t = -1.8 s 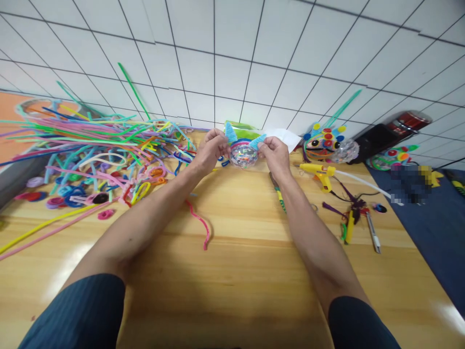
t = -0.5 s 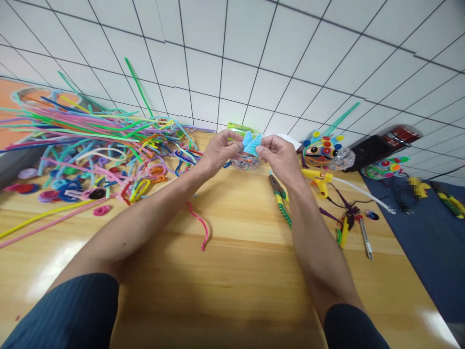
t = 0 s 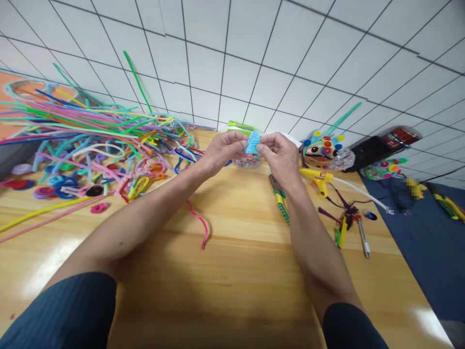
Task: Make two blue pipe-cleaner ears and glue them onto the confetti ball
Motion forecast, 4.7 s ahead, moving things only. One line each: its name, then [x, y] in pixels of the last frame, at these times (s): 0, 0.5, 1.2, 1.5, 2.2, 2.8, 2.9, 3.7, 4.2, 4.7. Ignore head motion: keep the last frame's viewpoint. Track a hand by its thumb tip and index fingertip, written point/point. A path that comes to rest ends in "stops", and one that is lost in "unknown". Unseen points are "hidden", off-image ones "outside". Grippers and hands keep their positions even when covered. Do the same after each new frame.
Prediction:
blue pipe-cleaner ear: [254, 143] [254, 145] [254, 140] [252, 140] [253, 139] [252, 142] [251, 144] [253, 143] [262, 138] [253, 143]
left hand: [254, 142]/[249, 142] [257, 142]/[250, 144] [254, 137]/[246, 140] [255, 135]/[246, 139] [252, 132]/[245, 139] [252, 127]/[248, 136] [252, 129]/[252, 139] [256, 138]/[251, 138] [256, 140]/[254, 137] [254, 134]/[252, 134]
right hand: [256, 145]/[259, 144] [253, 144]/[258, 145] [260, 136]/[261, 141] [255, 142]/[258, 142] [254, 142]/[259, 140] [252, 148]/[257, 144] [252, 149]/[257, 145] [251, 145]/[255, 144] [262, 139]/[267, 143] [249, 148]/[250, 139]

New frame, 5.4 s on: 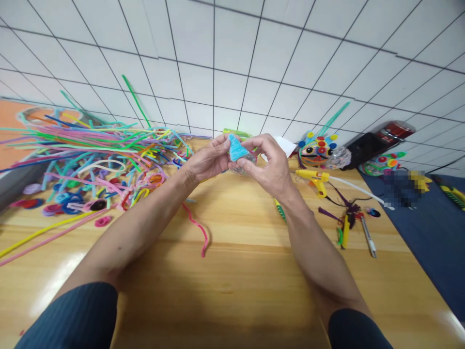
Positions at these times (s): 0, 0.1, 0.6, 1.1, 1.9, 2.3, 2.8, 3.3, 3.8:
left hand: [234, 139]/[235, 141] [233, 142]/[236, 142] [240, 145]/[242, 143] [241, 146]/[246, 141] [245, 147]/[250, 143] [246, 149]/[248, 143] [243, 146]/[248, 140] [244, 146]/[248, 142] [245, 147]/[245, 145]
right hand: [239, 160]/[241, 149] [239, 159]/[241, 150] [243, 157]/[247, 142] [245, 155]/[241, 144] [248, 154]/[237, 137] [247, 154]/[242, 134] [248, 153]/[243, 145] [247, 153]/[244, 149] [239, 157]/[241, 150]

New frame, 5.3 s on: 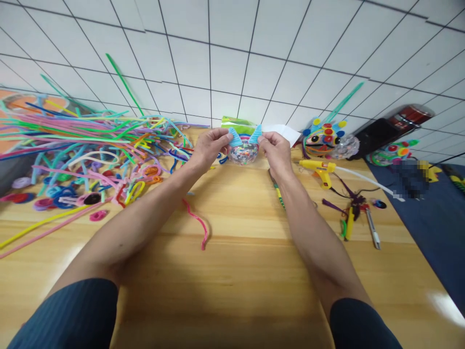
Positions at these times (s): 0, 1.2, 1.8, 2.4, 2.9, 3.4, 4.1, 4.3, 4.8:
blue pipe-cleaner ear: [256, 136] [255, 136] [256, 136] [260, 167] [252, 182] stops
yellow hot glue gun: [320, 169] [320, 169] [320, 169] [320, 169] [320, 169] [321, 164] [282, 150] stops
right hand: [258, 138]/[259, 139] [255, 138]/[259, 142] [254, 136]/[259, 142] [262, 169]/[264, 170] [312, 188]/[316, 189] [317, 174]/[320, 175] [278, 160]/[279, 160] [276, 159]/[275, 157] [277, 160]/[272, 155]

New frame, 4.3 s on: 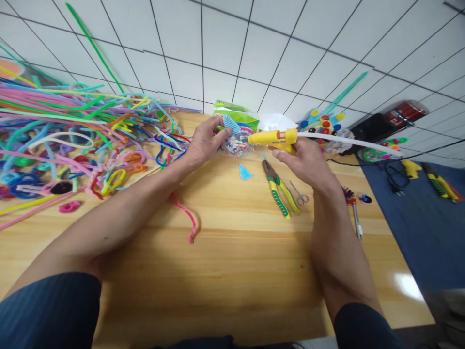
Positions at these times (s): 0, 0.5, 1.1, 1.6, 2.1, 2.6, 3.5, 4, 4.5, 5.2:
blue pipe-cleaner ear: [231, 124] [231, 125] [231, 125] [231, 125] [231, 126] [231, 126] [231, 126] [232, 126] [231, 126] [225, 109]
yellow hot glue gun: [276, 139] [276, 139] [279, 135] [277, 135] [276, 134] [277, 135] [277, 134] [279, 135] [285, 131] [294, 126]
left hand: [236, 127]/[230, 132] [236, 127]/[229, 132] [235, 128]/[229, 131] [235, 128]/[230, 132] [235, 128]/[230, 132] [235, 128]/[229, 132] [235, 129]/[228, 132] [233, 132]/[230, 133] [233, 131]/[226, 130] [232, 111]/[220, 115]
right hand: [271, 150]/[270, 148] [272, 151]/[268, 145] [271, 146]/[268, 141] [270, 145]/[268, 141] [269, 145]/[267, 138] [268, 144]/[270, 141] [270, 145]/[270, 140] [271, 146]/[270, 142] [274, 141]/[275, 138] [278, 137]/[272, 136]

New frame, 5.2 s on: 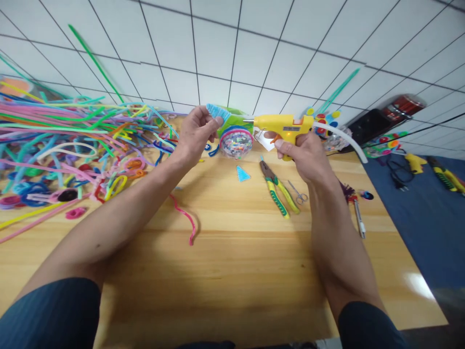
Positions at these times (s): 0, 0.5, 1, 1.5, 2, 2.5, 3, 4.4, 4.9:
blue pipe-cleaner ear: [219, 113] [219, 95] [207, 101] [222, 114] [224, 115] [225, 117] [224, 118] [217, 109] [216, 107]
yellow hot glue gun: [286, 126] [315, 119] [341, 136] [329, 139] [331, 134] [333, 132] [333, 131] [322, 140] [319, 141]
left hand: [225, 115]/[215, 119] [237, 100]/[215, 122] [232, 111]/[195, 130] [234, 107]/[211, 128] [230, 113]/[214, 126] [229, 113]/[216, 130] [229, 115]/[217, 129] [220, 104]/[210, 123] [219, 103]/[211, 123]
right hand: [271, 138]/[267, 137] [292, 136]/[284, 138] [307, 155]/[292, 150] [299, 158]/[291, 160] [301, 152]/[295, 157] [302, 149]/[296, 152] [301, 149]/[293, 149] [294, 159]/[290, 160] [292, 160]/[283, 163]

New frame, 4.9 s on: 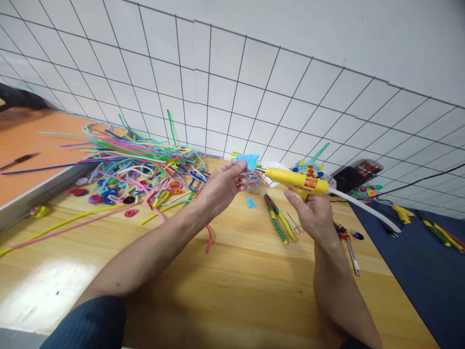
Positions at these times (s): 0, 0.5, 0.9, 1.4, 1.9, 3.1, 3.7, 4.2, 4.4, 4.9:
blue pipe-cleaner ear: [248, 161] [248, 160] [248, 161] [249, 160] [249, 160] [274, 191] [264, 179] [271, 191] [285, 209] [284, 213]
yellow hot glue gun: [299, 181] [298, 182] [298, 182] [299, 181] [299, 182] [280, 175] [273, 181] [278, 182] [278, 185] [267, 188]
left hand: [252, 161]/[244, 167] [251, 160]/[243, 166] [252, 160]/[243, 167] [252, 160]/[242, 166] [251, 159]/[243, 167] [272, 190]/[272, 191] [267, 179]/[264, 179] [273, 190]/[270, 190] [283, 209]/[283, 207] [280, 211]/[279, 212]
right hand: [284, 190]/[280, 192] [283, 192]/[280, 188] [283, 191]/[281, 189] [283, 190]/[280, 188] [283, 191]/[280, 189] [268, 186]/[267, 182] [295, 196]/[298, 192] [306, 197]/[309, 193] [312, 190]/[312, 189] [301, 188]/[301, 187]

